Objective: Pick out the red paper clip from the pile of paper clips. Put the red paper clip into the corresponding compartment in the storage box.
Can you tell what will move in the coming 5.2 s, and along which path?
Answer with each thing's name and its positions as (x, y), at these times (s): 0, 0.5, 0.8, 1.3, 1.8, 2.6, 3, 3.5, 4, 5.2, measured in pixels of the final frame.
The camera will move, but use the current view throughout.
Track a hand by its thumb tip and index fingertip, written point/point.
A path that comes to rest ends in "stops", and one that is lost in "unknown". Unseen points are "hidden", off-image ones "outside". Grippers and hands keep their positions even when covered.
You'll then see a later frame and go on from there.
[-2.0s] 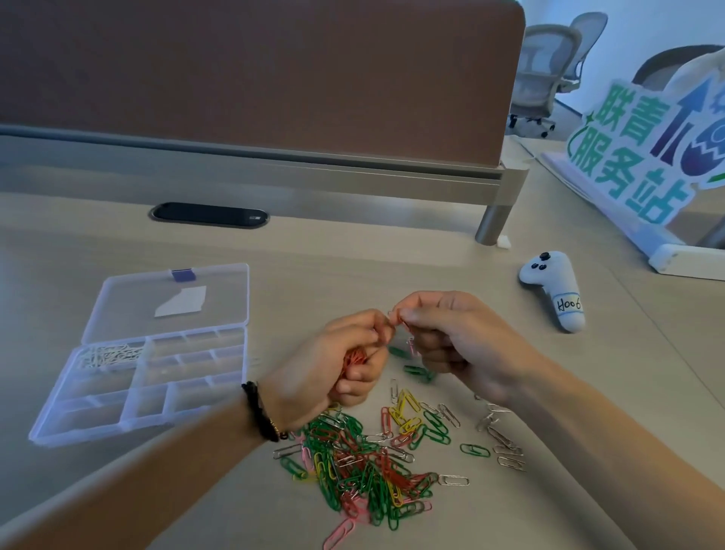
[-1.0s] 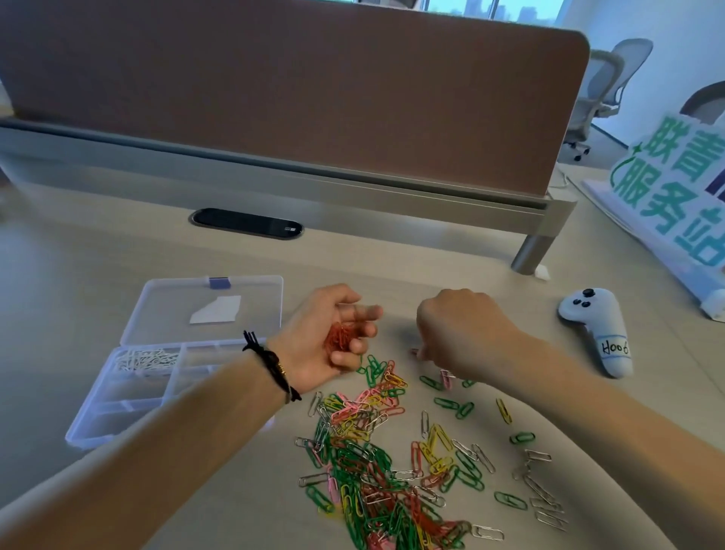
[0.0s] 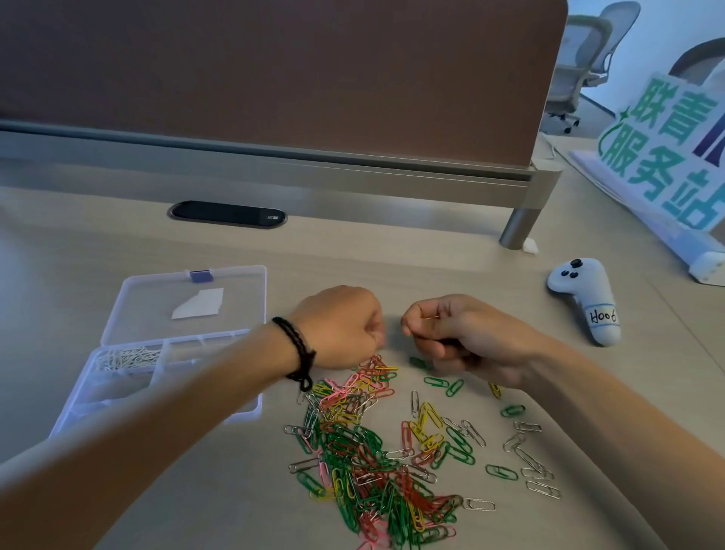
bunch of red paper clips: (328, 329) (329, 332) (320, 341) hidden hidden (339, 350) (330, 333) hidden hidden (198, 313)
left hand: (382, 331)/(377, 339) (346, 327)/(373, 322) (359, 318)/(374, 336) (375, 343)/(374, 344) (384, 346)/(381, 334) (370, 332)/(369, 343) (363, 306)/(346, 327) (352, 317)/(331, 343) (333, 329)/(332, 348) (189, 292)/(175, 292)
right hand: (408, 328)/(409, 340) (377, 366)/(384, 358) (416, 364)/(401, 353) (395, 375)/(412, 371) (418, 355)/(418, 365) (390, 324)/(407, 347) (407, 302)/(423, 318) (374, 359)/(382, 350) (301, 276)/(331, 303) (191, 218)/(154, 207)

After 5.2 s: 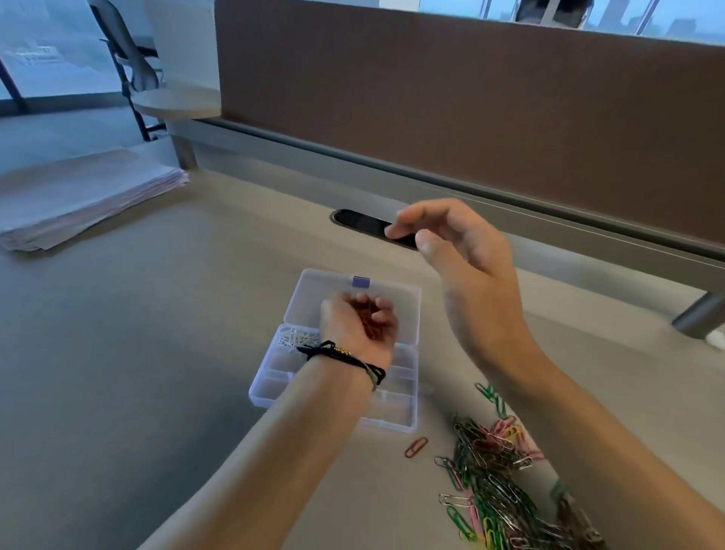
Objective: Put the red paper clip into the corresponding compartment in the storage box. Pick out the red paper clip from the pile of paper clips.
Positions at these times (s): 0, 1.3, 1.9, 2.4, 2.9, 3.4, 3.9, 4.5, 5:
bunch of red paper clips: (368, 318) (407, 354) (400, 350) (379, 361) stops
red paper clip: (416, 447) (416, 447) (416, 447) (416, 447) (416, 447) (416, 447) (416, 447) (441, 442) (465, 438)
red paper clip: hidden hidden (402, 386) (402, 386) (402, 386) (400, 389) (391, 356) hidden hidden
left hand: (365, 297)/(364, 296) (411, 264)/(418, 320) (410, 267)/(417, 307) (390, 261)/(401, 306) (380, 259)/(398, 309) (370, 339)/(384, 341) (337, 335)/(358, 355) (397, 460)/(396, 469) (458, 425)/(455, 440)
right hand: (423, 241)/(398, 226) (386, 426)/(392, 326) (387, 426)/(395, 325) (385, 425)/(391, 330) (385, 426)/(391, 326) (411, 382)/(401, 387) (395, 367)/(405, 370) (486, 438)/(493, 439) (494, 488)/(498, 484)

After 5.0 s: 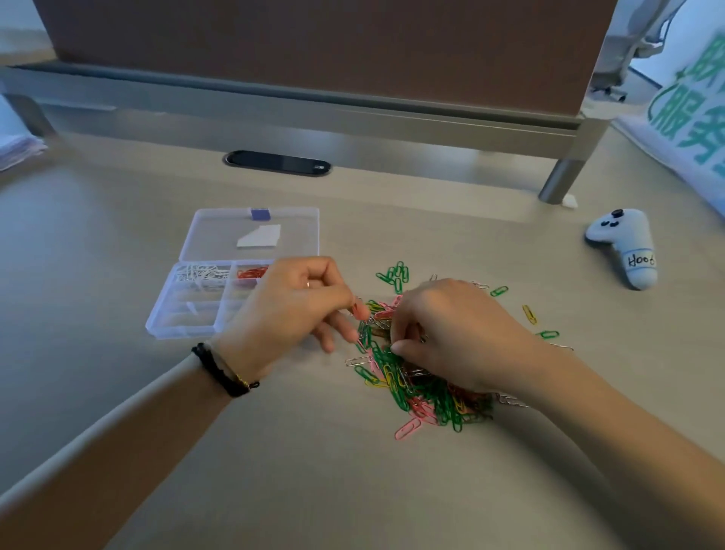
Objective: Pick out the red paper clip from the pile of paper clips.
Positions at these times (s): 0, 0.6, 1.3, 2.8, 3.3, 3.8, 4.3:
left hand: (348, 297)/(343, 306) (403, 323)/(413, 340) (456, 368)/(454, 362) (440, 291)/(441, 304) (447, 290)/(441, 297) (429, 270)/(431, 280) (450, 343)/(451, 337)
right hand: (387, 340)/(393, 338) (454, 325)/(470, 345) (488, 357)/(501, 371) (498, 298)/(536, 312) (474, 303)/(469, 304) (494, 308)/(501, 314) (515, 287)/(532, 300)

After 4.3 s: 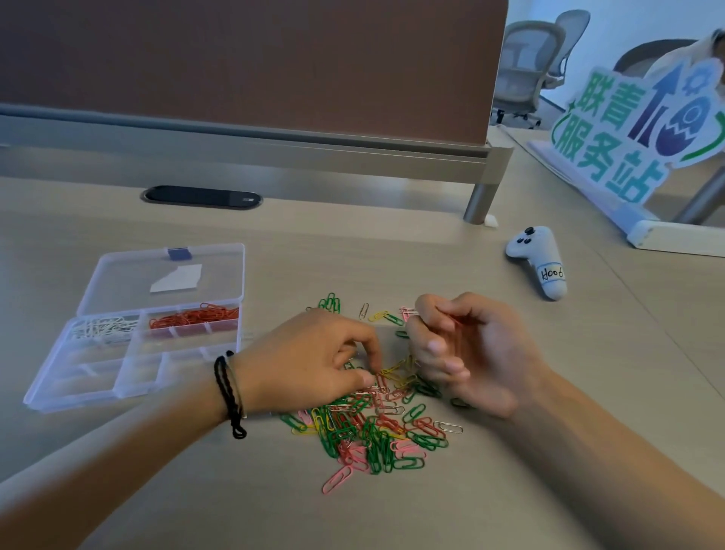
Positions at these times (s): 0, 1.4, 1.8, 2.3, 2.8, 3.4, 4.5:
left hand: (378, 376)/(379, 370) (393, 373)/(389, 367) (346, 368)/(362, 372) (346, 369)/(358, 372) (356, 331)/(347, 349) (428, 394)/(417, 385) (372, 362)/(378, 376)
right hand: (434, 314)/(449, 326) (421, 391)/(470, 411) (429, 402)/(414, 395) (416, 397)/(435, 396) (432, 403)/(445, 392) (456, 365)/(436, 383) (395, 387)/(394, 381)

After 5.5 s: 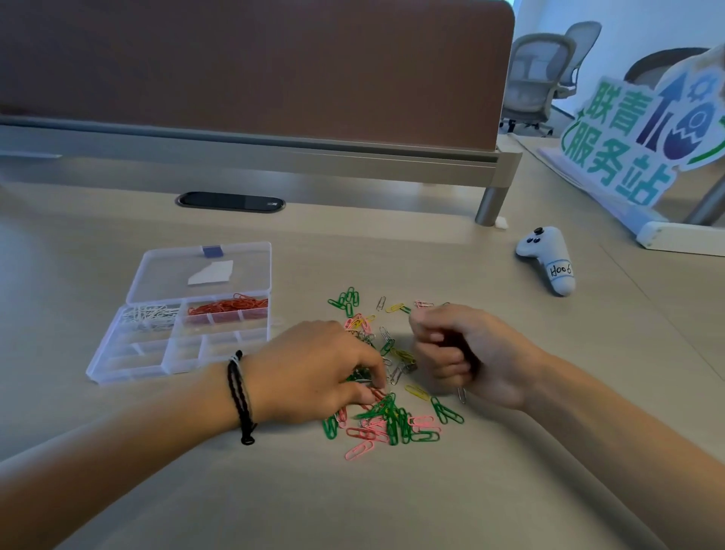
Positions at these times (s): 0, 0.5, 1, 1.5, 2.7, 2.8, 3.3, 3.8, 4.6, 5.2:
red paper clip: hidden hidden hidden hidden (302, 321) (285, 307) (299, 302) stops
silver paper clip: hidden hidden hidden hidden (306, 347) (281, 357) (316, 351) (345, 346) (338, 324) hidden
left hand: (388, 393)/(393, 380) (329, 395)/(332, 398) (368, 339)/(365, 350) (340, 325)/(346, 343) (325, 340)/(317, 345) (305, 331)/(300, 335) (325, 330)/(321, 344) (333, 329)/(369, 322) (313, 297)/(353, 306) (306, 298)/(347, 302)
right hand: (411, 323)/(441, 340) (417, 345)/(404, 360) (414, 327)/(446, 351) (362, 373)/(371, 372) (357, 390)/(379, 415) (342, 423)/(367, 416) (343, 419)/(367, 402) (389, 324)/(394, 320) (350, 334)/(341, 327) (336, 359)/(355, 339)

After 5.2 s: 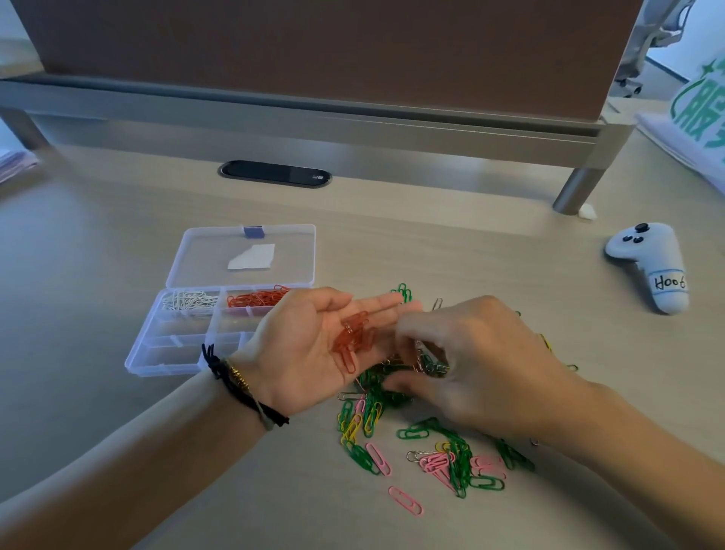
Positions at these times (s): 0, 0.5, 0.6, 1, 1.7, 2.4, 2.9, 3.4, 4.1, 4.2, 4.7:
small bunch of red paper clips: (352, 338) (335, 334) (337, 334) (347, 331) hidden hidden (339, 333) hidden hidden hidden hidden
red paper clip: (344, 299) (344, 299) (344, 299) (344, 299) (344, 299) (344, 299) (344, 299) (344, 299) (356, 296) (358, 295) (367, 293)
left hand: (353, 301)/(400, 307) (356, 289)/(334, 310) (379, 290)/(361, 307) (386, 312)/(410, 318) (438, 373)/(425, 362) (450, 312)/(433, 333) (377, 283)/(365, 319) (394, 357)/(388, 352) (391, 317)/(380, 317) (390, 312)/(377, 315) (355, 284)/(342, 314)
right hand: (388, 385)/(412, 365) (439, 322)/(441, 341) (435, 368)/(436, 367) (430, 383)/(420, 375) (482, 328)/(499, 349) (490, 315)/(509, 336) (402, 317)/(446, 351) (410, 340)/(406, 331) (414, 350)/(438, 342) (424, 348)/(453, 343) (413, 338)/(448, 342)

